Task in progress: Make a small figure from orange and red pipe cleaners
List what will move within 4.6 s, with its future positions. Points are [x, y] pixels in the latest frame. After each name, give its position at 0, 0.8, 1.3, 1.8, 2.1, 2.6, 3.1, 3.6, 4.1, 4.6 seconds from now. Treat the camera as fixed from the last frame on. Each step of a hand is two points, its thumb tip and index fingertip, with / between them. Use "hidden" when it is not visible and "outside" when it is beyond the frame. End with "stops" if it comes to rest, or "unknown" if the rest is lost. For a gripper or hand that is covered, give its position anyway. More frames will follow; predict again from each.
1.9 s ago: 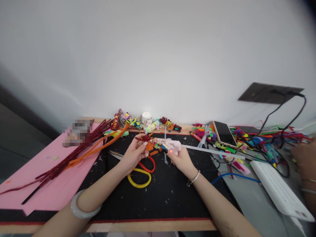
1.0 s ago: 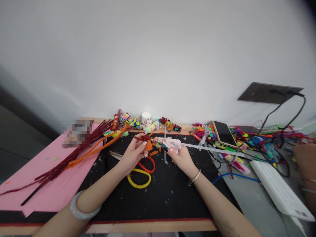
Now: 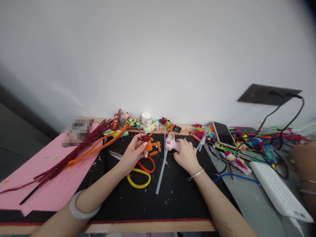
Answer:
red and orange pipe cleaner figure: [148, 142] [155, 151] [156, 152] [154, 151] stops
left hand: [149, 143]/[146, 136] [154, 155]/[159, 148] [156, 153]/[157, 147] [154, 150]/[155, 144] [154, 149]/[154, 144] [154, 151]/[156, 146] [154, 150]/[157, 143] [155, 153]/[157, 144] stops
right hand: [179, 152]/[176, 142] [162, 159]/[165, 164] [166, 154]/[167, 159] [165, 151]/[164, 152] [163, 150]/[162, 153] [163, 152]/[161, 155] [162, 152]/[164, 158] [161, 153]/[163, 158] [161, 155]/[162, 160] [161, 156]/[162, 161]

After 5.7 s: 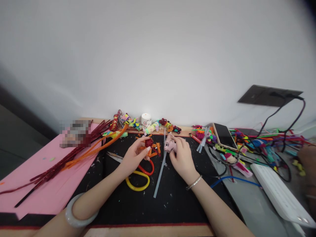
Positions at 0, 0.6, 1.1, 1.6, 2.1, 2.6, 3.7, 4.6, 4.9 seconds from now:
pale pink hot glue gun: [171, 144] [170, 143] [169, 151] stops
left hand: [151, 148]/[151, 139] [147, 144]/[147, 135] [146, 144]/[146, 134] [147, 144]/[147, 134] [147, 144]/[147, 134] [146, 144]/[146, 134] stops
right hand: [174, 151]/[171, 139] [175, 151]/[174, 144] [167, 156]/[167, 155] [164, 158]/[166, 159] [165, 158]/[168, 159] stops

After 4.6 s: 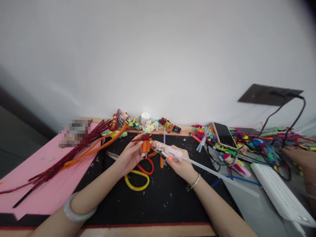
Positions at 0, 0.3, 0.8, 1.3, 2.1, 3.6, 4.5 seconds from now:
pale pink hot glue gun: [168, 151] [169, 151] [169, 149] [172, 143] [176, 145] stops
red and orange pipe cleaner figure: [146, 142] [145, 142] [144, 141] [145, 141] [154, 148] [155, 154] [155, 156]
left hand: [144, 143]/[145, 132] [144, 142]/[144, 131] [144, 141]/[145, 132] [144, 142]/[144, 133] [154, 152]/[155, 142] [154, 157]/[158, 146] [152, 157]/[158, 148]
right hand: [166, 156]/[169, 158] [167, 156]/[168, 158] [167, 154]/[170, 156] [178, 149]/[177, 142] [166, 153]/[165, 160] [164, 153]/[165, 161] [160, 156]/[162, 161]

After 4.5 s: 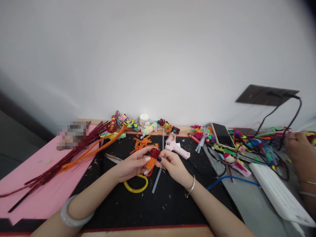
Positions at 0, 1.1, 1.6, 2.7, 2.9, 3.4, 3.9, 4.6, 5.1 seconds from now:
pale pink hot glue gun: [174, 146] [174, 146] [174, 146] [174, 146] [172, 144] [172, 143] [170, 147] [167, 150] [167, 150]
red and orange pipe cleaner figure: [153, 157] [155, 155] [154, 156] [150, 150] [148, 147] [148, 147] [145, 143] stops
left hand: [150, 158]/[156, 149] [153, 158]/[156, 146] [153, 158]/[157, 148] [150, 153]/[153, 144] [149, 149]/[150, 140] [147, 148]/[147, 137] [145, 145]/[145, 134] stops
right hand: [158, 158]/[160, 163] [161, 155]/[163, 159] [160, 157]/[162, 161] [168, 154]/[164, 151] [176, 152]/[175, 139] [177, 151]/[177, 142] [166, 153]/[162, 147] [163, 157]/[159, 153] [164, 157]/[160, 154]

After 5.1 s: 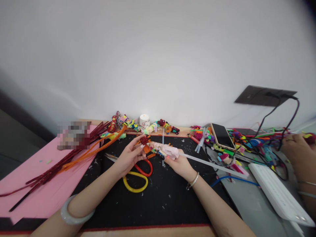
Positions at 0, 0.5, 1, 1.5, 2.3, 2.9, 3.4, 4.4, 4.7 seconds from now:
pale pink hot glue gun: [166, 150] [166, 149] [167, 149] [168, 148] [168, 149] [170, 145] [173, 144] stops
red and orange pipe cleaner figure: [145, 144] [145, 144] [145, 143] [146, 144] [145, 143] [144, 142] [146, 143] [153, 151] [153, 152]
left hand: [145, 146]/[145, 135] [145, 145]/[144, 135] [145, 145]/[145, 134] [146, 144]/[145, 138] [144, 145]/[144, 139] [143, 143]/[143, 137] [145, 145]/[145, 136] [151, 155]/[156, 145] [154, 160]/[155, 145]
right hand: [164, 156]/[160, 154] [163, 155]/[160, 153] [164, 155]/[159, 148] [164, 155]/[160, 148] [165, 154]/[160, 150] [171, 149]/[170, 145] [179, 151]/[177, 141] [161, 158]/[160, 161] [161, 158]/[159, 161]

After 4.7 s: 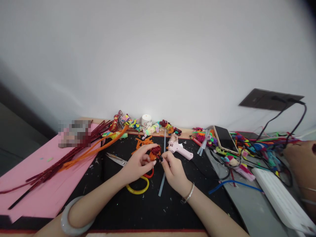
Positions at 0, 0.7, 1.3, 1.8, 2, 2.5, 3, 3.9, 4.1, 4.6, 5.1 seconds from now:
red and orange pipe cleaner figure: [155, 153] [155, 152] [157, 156] [157, 157] [156, 157] [157, 157] [157, 157] [155, 155] [152, 151] [150, 147] [148, 146]
left hand: [156, 162]/[158, 146] [156, 157]/[157, 145] [157, 159]/[159, 146] [157, 161]/[161, 148] [157, 163]/[161, 147] [159, 162]/[160, 148] [157, 160]/[160, 149] [154, 158]/[158, 149] [152, 152]/[154, 143] [148, 147]/[149, 138] [147, 145]/[147, 137]
right hand: [163, 160]/[162, 163] [164, 158]/[163, 162] [164, 156]/[164, 161] [163, 157]/[165, 159] [163, 157]/[164, 158] [162, 159]/[163, 161] [163, 160]/[162, 162] [164, 159]/[160, 160] [177, 153]/[173, 143] [180, 153]/[179, 145] [172, 150]/[171, 144]

